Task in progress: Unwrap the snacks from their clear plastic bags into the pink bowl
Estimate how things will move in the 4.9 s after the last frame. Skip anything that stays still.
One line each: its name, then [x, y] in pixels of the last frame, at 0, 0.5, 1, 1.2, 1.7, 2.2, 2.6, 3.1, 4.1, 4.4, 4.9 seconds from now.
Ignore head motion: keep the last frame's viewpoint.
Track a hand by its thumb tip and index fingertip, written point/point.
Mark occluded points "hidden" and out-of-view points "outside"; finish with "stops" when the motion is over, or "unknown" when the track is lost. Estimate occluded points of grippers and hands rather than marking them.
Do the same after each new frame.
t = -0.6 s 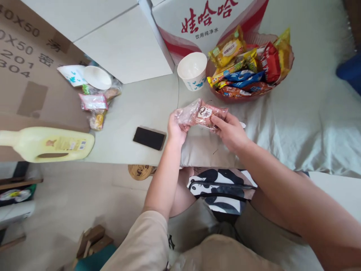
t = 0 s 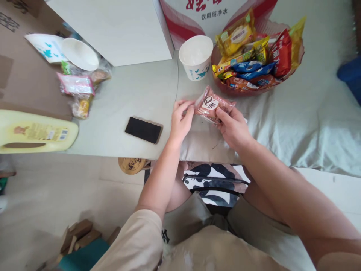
reddish-brown snack packet: [214, 107] [220, 104] [221, 109] [219, 107] [206, 113] [194, 103] [176, 101] [190, 101] [200, 110] [202, 113] [199, 115]
clear plastic bag: [211, 106] [219, 104] [219, 109] [216, 107] [206, 106] [195, 102] [177, 99] [191, 99] [199, 104] [201, 107] [194, 111]
white utility knife: [235, 119] [235, 119] [235, 119] [235, 119] [235, 119] [220, 111] [223, 111] [210, 109] [223, 109] stops
left hand: [195, 104]/[196, 104] [213, 120]/[213, 110] [212, 120]/[212, 114] [208, 110]/[205, 109] [208, 108]/[209, 103] [200, 104]/[193, 92] [183, 100]/[173, 88] [197, 103]/[188, 90] [191, 102]/[191, 103] [197, 105]/[196, 107] [189, 105]/[187, 107]
right hand: [215, 108]/[212, 103] [226, 103]/[218, 103] [228, 102]/[216, 109] [224, 105]/[220, 102] [210, 124]/[202, 115] [219, 120]/[212, 110] [224, 118]/[222, 114] [217, 119]/[209, 109] [214, 121]/[211, 105] [214, 124]/[210, 107] [217, 123]/[218, 124]

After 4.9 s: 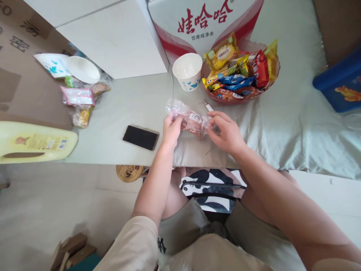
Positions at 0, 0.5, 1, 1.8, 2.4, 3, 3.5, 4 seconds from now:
reddish-brown snack packet: [192, 123] [194, 126] [210, 133] [210, 133] [201, 136] [212, 133] [236, 120] [245, 64]
clear plastic bag: [188, 119] [195, 123] [212, 134] [204, 151] [199, 152] [199, 155] [199, 146] [195, 144]
left hand: [183, 114]/[181, 116] [165, 121]/[163, 122] [188, 137]/[188, 131] [191, 165]/[193, 162] [196, 140]/[199, 129] [198, 133]/[201, 137] [187, 128]/[188, 136] [187, 128]/[189, 132]
right hand: [209, 130]/[210, 130] [231, 127]/[225, 128] [242, 129]/[236, 132] [212, 154]/[203, 143] [207, 153]/[208, 156] [212, 145]/[209, 130] [226, 121]/[231, 107] [212, 145]/[207, 132]

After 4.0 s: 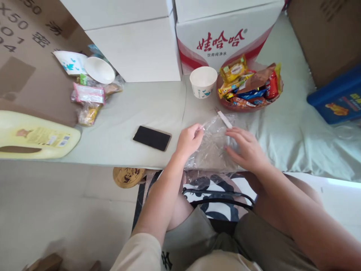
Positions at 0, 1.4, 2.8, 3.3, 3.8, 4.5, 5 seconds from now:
clear plastic bag: [210, 146] [212, 125] [216, 149] [218, 143] [230, 136] [222, 136] [222, 125]
left hand: [203, 130]/[204, 134] [182, 131]/[180, 128] [198, 135]/[201, 124] [210, 134]/[207, 119] [207, 117]/[206, 118] [221, 134]/[211, 116] [221, 129]/[215, 123]
right hand: [227, 147]/[224, 134] [240, 135]/[241, 129] [233, 148]/[231, 137] [233, 145]/[226, 135] [242, 118]/[242, 123] [229, 128]/[228, 124] [226, 129]/[226, 131]

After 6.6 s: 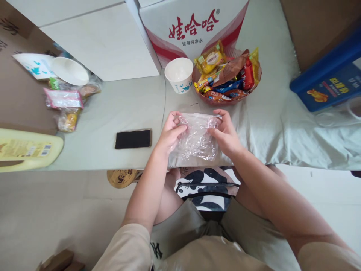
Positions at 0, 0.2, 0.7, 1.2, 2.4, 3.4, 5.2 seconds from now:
left hand: [189, 127]/[181, 117] [187, 124]/[179, 111] [191, 123]/[182, 110] [191, 125]/[180, 108] [177, 116]/[181, 126] [195, 137]/[196, 129] unknown
right hand: [206, 129]/[213, 115] [203, 129]/[210, 115] [202, 128]/[205, 129] [202, 129]/[204, 130] [215, 122]/[207, 131] [192, 138]/[195, 138] [188, 149]/[184, 150]

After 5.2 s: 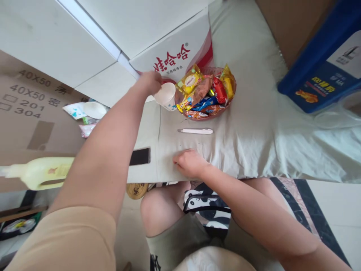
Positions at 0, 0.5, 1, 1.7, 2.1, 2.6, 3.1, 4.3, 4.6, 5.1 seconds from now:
white utility knife: [196, 131] [196, 131] [196, 131] [196, 131] [196, 131] [196, 131] [196, 131] [195, 131] [179, 137] [189, 139]
yellow snack packet: hidden hidden [86, 152] [100, 148] [186, 146] [174, 145] [186, 143] [159, 132] [168, 129] [184, 152]
clear plastic bag: hidden hidden [84, 153] [99, 148] [193, 143] [173, 141] [185, 144] [160, 131] [169, 129] [184, 151]
pink snack packet in clear bag: [87, 130] [87, 130] [87, 130] [98, 142] [104, 137] stops
right hand: [178, 165]/[177, 165] [178, 168]/[179, 165] [176, 172]/[179, 167] [176, 168]/[177, 163] [185, 155]/[177, 140] [175, 156]/[173, 156] [187, 149]/[183, 131] [197, 134]/[198, 135] [186, 142]/[187, 144] [195, 141]/[189, 131]

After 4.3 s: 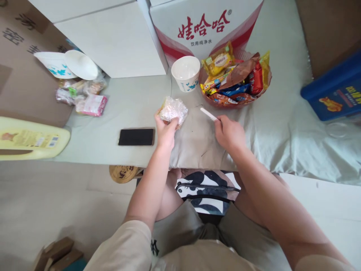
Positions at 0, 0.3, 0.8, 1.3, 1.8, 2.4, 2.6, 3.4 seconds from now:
white utility knife: [213, 117] [199, 120] [208, 124] stops
yellow snack packet: [172, 111] [183, 110] [197, 138] [187, 134] [190, 138] [194, 137] [201, 132] [205, 139]
clear plastic bag: [173, 111] [185, 110] [197, 137] [184, 131] [186, 136] [195, 137] [203, 132] [200, 139]
left hand: [180, 118]/[164, 107] [186, 118]/[171, 104] [187, 120]/[183, 114] [171, 115]/[167, 118] [173, 121]/[170, 125] [179, 130]/[178, 121] [169, 128]/[172, 121] [180, 138]/[181, 139]
right hand: [216, 121]/[213, 123] [205, 126]/[202, 130] [212, 128]/[207, 117] [205, 133]/[198, 126] [208, 133]/[203, 131] [218, 135]/[214, 134] [239, 131]/[234, 120] [225, 144]/[221, 133]

